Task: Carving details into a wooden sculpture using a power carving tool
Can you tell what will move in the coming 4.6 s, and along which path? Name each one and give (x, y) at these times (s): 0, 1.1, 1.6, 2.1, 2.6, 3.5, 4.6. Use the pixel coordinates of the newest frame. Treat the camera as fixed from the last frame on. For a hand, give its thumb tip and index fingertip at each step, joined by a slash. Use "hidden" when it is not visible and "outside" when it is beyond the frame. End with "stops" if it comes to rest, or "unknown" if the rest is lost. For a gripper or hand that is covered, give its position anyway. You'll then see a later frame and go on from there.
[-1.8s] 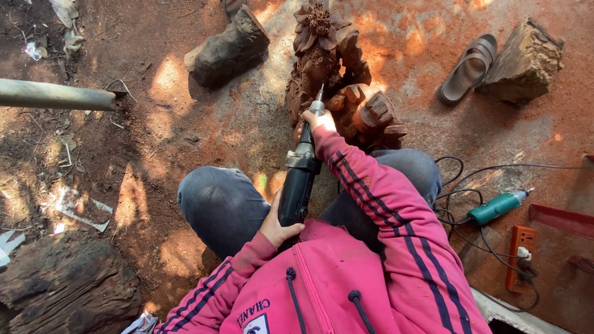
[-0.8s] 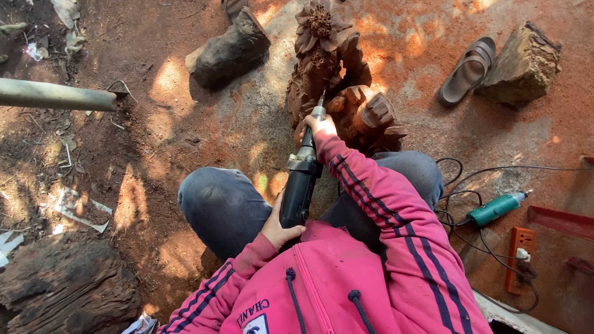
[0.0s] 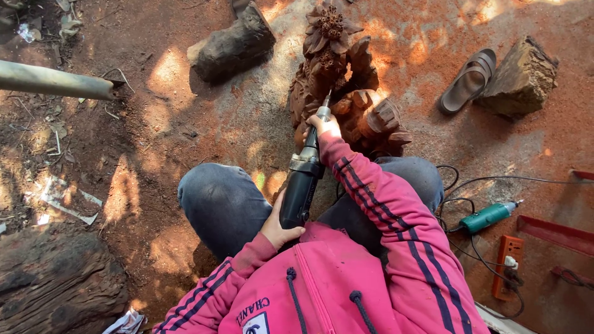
black and silver power carving tool: (305, 169) (306, 166) (305, 159) (305, 154) (307, 153) (308, 155) (306, 151)
left hand: (309, 228)/(288, 184) (310, 223)/(286, 179) (309, 218)/(288, 179) (312, 214)/(291, 173) (315, 214)/(291, 173) (315, 214)/(290, 171) (314, 210)/(291, 166)
right hand: (307, 120)/(314, 117) (306, 119)/(313, 116) (309, 110)/(311, 113) (308, 105)/(310, 110) (307, 107)/(310, 112) (307, 103)/(308, 109) (307, 100)/(308, 108)

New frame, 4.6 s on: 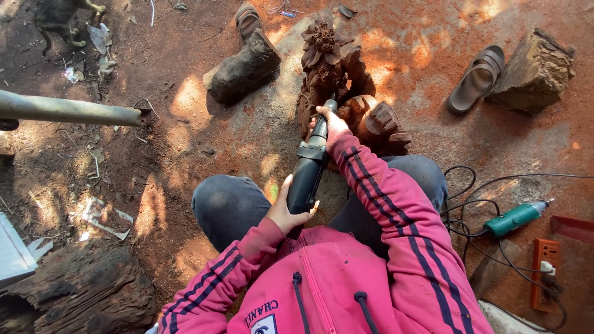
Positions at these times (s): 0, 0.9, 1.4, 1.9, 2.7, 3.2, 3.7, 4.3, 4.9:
black and silver power carving tool: (312, 157) (311, 159) (321, 157) stops
left hand: (321, 213)/(297, 172) (313, 217)/(292, 172) (322, 214)/(300, 171) (326, 211)/(304, 171) (329, 213)/(306, 174) stops
right hand: (311, 110)/(313, 117) (314, 112)/(317, 116) (323, 104)/(333, 99) (328, 100)/(339, 94) (326, 101)/(337, 94) (325, 106)/(335, 100) stops

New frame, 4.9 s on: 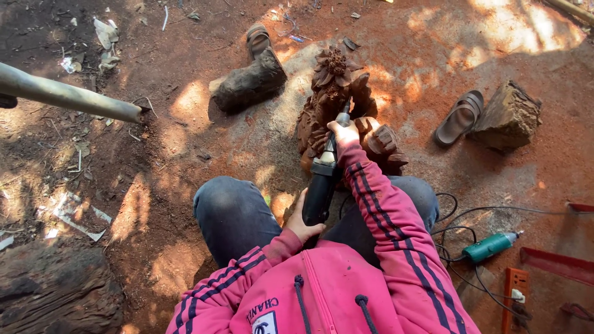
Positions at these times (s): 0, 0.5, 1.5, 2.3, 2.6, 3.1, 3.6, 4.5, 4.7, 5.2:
black and silver power carving tool: (324, 170) (326, 169) (328, 163) (331, 163) (330, 168) (331, 168) (330, 166) (329, 159) (331, 161) (338, 146)
left hand: (329, 224)/(308, 185) (330, 223)/(309, 184) (333, 218)/(310, 179) (340, 218)/(315, 180) (341, 224)/(315, 185) (339, 225)/(315, 186) (336, 224)/(313, 183) (326, 219)/(308, 176) (331, 220)/(311, 178) (329, 207)/(314, 165)
right hand: (327, 123)/(335, 123) (328, 122)/(335, 121) (328, 115)/(336, 115) (328, 114)/(337, 114) (327, 120)/(335, 119) (327, 122)/(334, 124) (327, 121)/(335, 123) (330, 117)/(338, 121) (336, 122)/(340, 123) (340, 109)/(342, 116)

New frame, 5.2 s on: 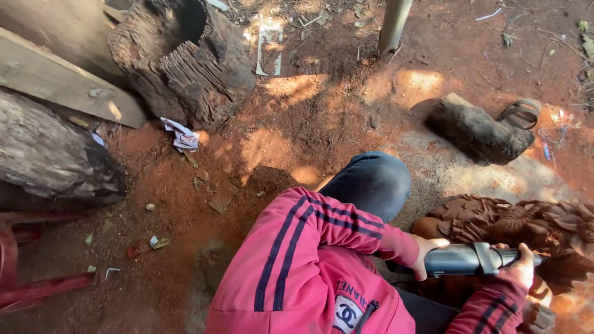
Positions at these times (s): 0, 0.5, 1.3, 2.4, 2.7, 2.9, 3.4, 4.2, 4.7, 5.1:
black and silver power carving tool: (483, 259) (470, 256) (432, 253) (428, 252) (429, 248) (442, 249) (467, 257) (463, 255) (467, 258) (459, 252)
left hand: (421, 280)/(448, 242) (417, 284)/(435, 249) (383, 284)/(413, 242) (376, 272)/(404, 235) (380, 270)/(404, 231) (396, 275)/(415, 234) (423, 291)/(445, 244) (414, 287)/(434, 242) (418, 287)/(438, 243) (408, 281)/(423, 239)
right hand: (521, 242)/(512, 246) (508, 237)/(503, 242) (503, 244)/(486, 246) (490, 249)/(482, 248) (492, 243)/(483, 242) (506, 237)/(499, 239) (538, 241)/(534, 244) (536, 241)/(536, 244) (540, 243)/(541, 245) (532, 239)/(531, 242)

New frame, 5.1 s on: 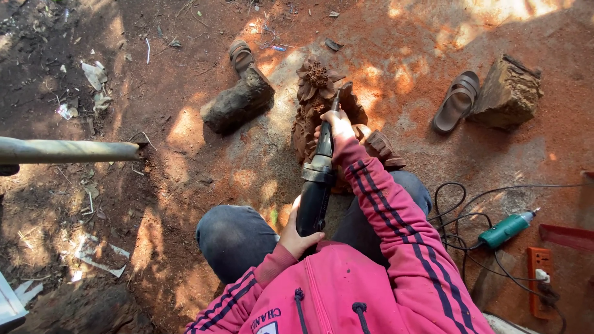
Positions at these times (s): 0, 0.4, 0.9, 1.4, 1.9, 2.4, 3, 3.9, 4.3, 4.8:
black and silver power carving tool: (318, 174) (321, 174) (320, 176) (321, 174) (321, 176) (322, 177) (324, 173) (320, 181) (325, 195) (360, 208)
left hand: (328, 232)/(302, 198) (333, 229)/(306, 193) (332, 231)/(305, 192) (333, 228)/(305, 188) (334, 232)/(307, 194) (332, 232)/(306, 193) (333, 229)/(307, 193) (331, 238)/(306, 200) (313, 268)/(289, 225) (321, 286)/(318, 244)
right hand: (321, 116)/(327, 112) (323, 115)/(329, 111) (319, 118)/(329, 108) (322, 116)/(329, 111) (319, 121)/(325, 115) (324, 119)/(330, 112) (325, 116)/(331, 111) (322, 126)/(330, 122) (334, 138)/(338, 127) (388, 144)/(383, 126)

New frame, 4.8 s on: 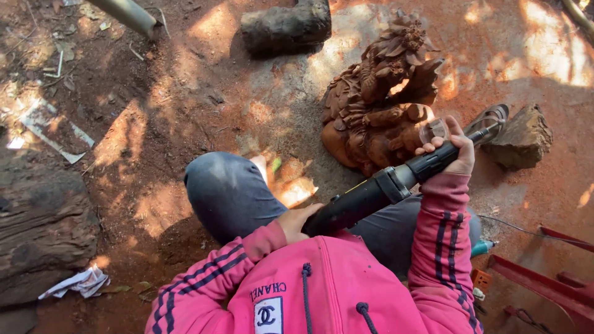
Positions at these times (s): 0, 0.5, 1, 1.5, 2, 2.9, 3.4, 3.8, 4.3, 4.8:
black and silver power carving tool: (390, 186) (352, 182) (306, 173) (309, 160) (308, 156) (312, 154) (310, 152) (307, 148) (300, 146) (296, 143)
left hand: (315, 243)/(325, 205) (297, 252)/(306, 209) (301, 222)/(288, 181) (305, 208)/(293, 166) (305, 202)/(291, 159) (300, 201)/(290, 162) (299, 199)/(289, 160) (289, 195)/(283, 156) (278, 192)/(276, 153) (270, 187)/(271, 148)
right hand: (453, 136)/(451, 117) (389, 129)/(385, 124) (322, 127)/(326, 128) (322, 115)/(323, 119) (324, 112)/(320, 118) (332, 112)/(329, 116) (330, 110)/(326, 114) (330, 109)/(329, 114) (326, 109)/(326, 112) (325, 108)/(324, 111)

